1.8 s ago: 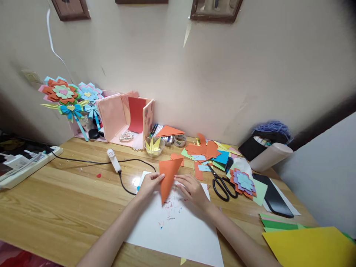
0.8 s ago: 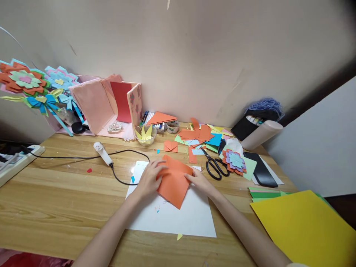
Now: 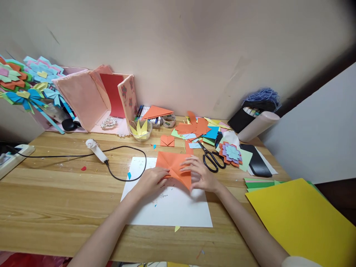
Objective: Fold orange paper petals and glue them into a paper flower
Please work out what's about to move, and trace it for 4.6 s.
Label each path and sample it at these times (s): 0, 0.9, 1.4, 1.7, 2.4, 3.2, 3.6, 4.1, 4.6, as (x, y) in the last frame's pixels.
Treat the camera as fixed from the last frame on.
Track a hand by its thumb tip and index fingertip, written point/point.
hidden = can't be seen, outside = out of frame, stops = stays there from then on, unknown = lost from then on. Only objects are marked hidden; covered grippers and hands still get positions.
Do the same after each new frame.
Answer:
orange square paper sheet: (175, 167) (174, 163) (173, 167) (173, 167) (172, 164) (157, 169) (156, 170) (156, 173) (157, 174)
left hand: (165, 178)/(172, 176) (163, 165)/(156, 153) (160, 168)/(159, 158) (160, 169)/(159, 160) (163, 163)/(162, 165) (151, 156)/(154, 162) (150, 157)/(154, 163) (150, 158)/(152, 165) (153, 159)/(156, 165)
right hand: (186, 188)/(180, 172) (185, 160)/(187, 165) (184, 163)/(187, 166) (183, 162)/(185, 164) (185, 158)/(190, 154) (157, 166)/(155, 167) (157, 164)/(155, 166) (157, 165)/(158, 168) (159, 162)/(157, 162)

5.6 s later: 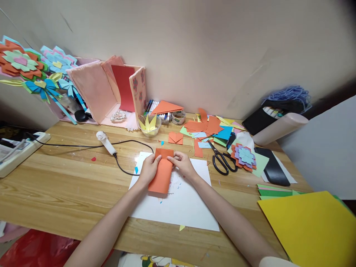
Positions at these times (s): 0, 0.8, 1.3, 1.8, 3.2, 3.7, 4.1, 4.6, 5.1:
orange square paper sheet: (162, 172) (163, 172) (162, 180) (157, 171) (166, 171) (166, 165) (164, 157) (171, 159) (170, 162)
left hand: (162, 155)/(164, 160) (164, 156)/(165, 161) (165, 159)/(162, 153) (152, 149)/(151, 152) (165, 162)/(165, 165) (161, 159)/(161, 162) (155, 151)/(156, 154) (174, 171)/(169, 151) (165, 161)/(164, 155)
right hand: (168, 157)/(172, 161) (175, 151)/(171, 156) (164, 167)/(165, 170) (163, 168)/(165, 172) (169, 160)/(168, 162) (184, 150)/(183, 151) (173, 157)/(171, 157) (173, 158)/(173, 158) (185, 153)/(184, 149)

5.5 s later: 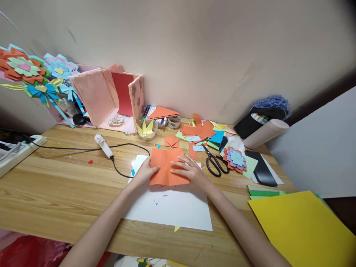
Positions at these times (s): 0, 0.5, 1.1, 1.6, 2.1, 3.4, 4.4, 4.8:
left hand: (162, 166)/(161, 157) (160, 170)/(170, 169) (162, 167)/(154, 151) (161, 167)/(158, 152) (163, 174)/(176, 164) (163, 170)/(167, 159) (165, 173)/(170, 164) (170, 173)/(174, 170)
right hand: (188, 175)/(172, 172) (181, 172)/(176, 172) (179, 161)/(184, 164) (179, 160)/(185, 164) (179, 160)/(185, 164) (178, 170)/(175, 170) (187, 176)/(182, 171) (175, 172)/(174, 173)

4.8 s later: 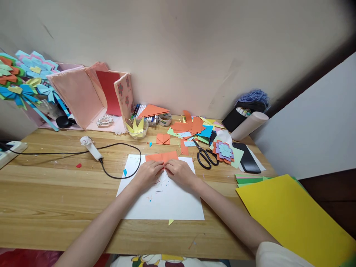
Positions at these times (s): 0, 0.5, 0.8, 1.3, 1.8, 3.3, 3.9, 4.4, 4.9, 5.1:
orange square paper sheet: (162, 158) (159, 162) (165, 162) (163, 164) (165, 165) (165, 165) (162, 165) (162, 162) (161, 160) (160, 160)
left hand: (162, 170)/(166, 167) (160, 168)/(162, 169) (157, 166)/(159, 166) (153, 163)/(155, 164) (151, 164)/(150, 166) (156, 162)/(162, 160) (153, 161)/(148, 149) (163, 182)/(161, 178) (155, 168)/(148, 173) (155, 168)/(148, 172)
right hand: (167, 168)/(166, 170) (165, 166)/(165, 166) (171, 160)/(170, 162) (178, 153)/(175, 147) (177, 154)/(174, 154) (174, 159)/(175, 160) (174, 172)/(172, 173) (172, 172)/(170, 173) (169, 164)/(176, 166) (169, 164)/(176, 165)

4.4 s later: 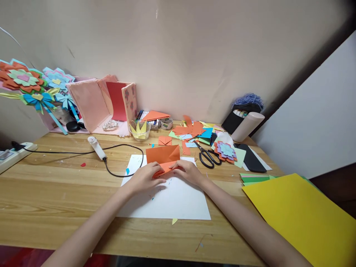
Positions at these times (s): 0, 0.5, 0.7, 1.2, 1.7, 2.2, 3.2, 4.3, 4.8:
orange square paper sheet: (164, 160) (163, 159) (162, 159) (163, 159) (163, 159) (163, 158) (163, 158) (167, 173) (170, 178)
left hand: (166, 178)/(164, 175) (158, 166)/(151, 172) (157, 166)/(151, 170) (156, 167)/(152, 171) (157, 166)/(154, 167) (159, 177)/(168, 170) (148, 179)/(155, 176) (156, 160)/(156, 155) (161, 172)/(166, 164)
right hand: (175, 170)/(173, 171) (172, 163)/(179, 165) (172, 163)/(178, 164) (172, 163)/(177, 165) (173, 162)/(177, 165) (173, 162)/(177, 165) (175, 173)/(168, 167) (178, 154)/(178, 158) (174, 163)/(176, 161)

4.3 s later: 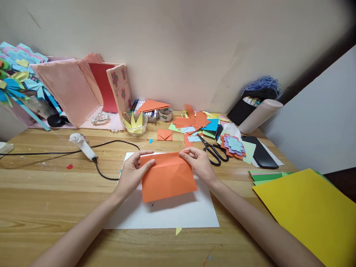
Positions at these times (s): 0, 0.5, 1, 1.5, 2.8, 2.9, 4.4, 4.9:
left hand: (154, 161)/(153, 154) (161, 172)/(166, 163) (160, 169)/(165, 163) (160, 170)/(165, 160) (161, 172)/(165, 162) (162, 175)/(167, 165) (156, 169)/(153, 158) (158, 169)/(155, 158)
right hand: (180, 154)/(180, 157) (176, 161)/(177, 158) (175, 168)/(167, 167) (172, 172)/(166, 170) (173, 183)/(174, 186) (175, 177)/(174, 181) (175, 173)/(170, 173) (175, 174)/(171, 173)

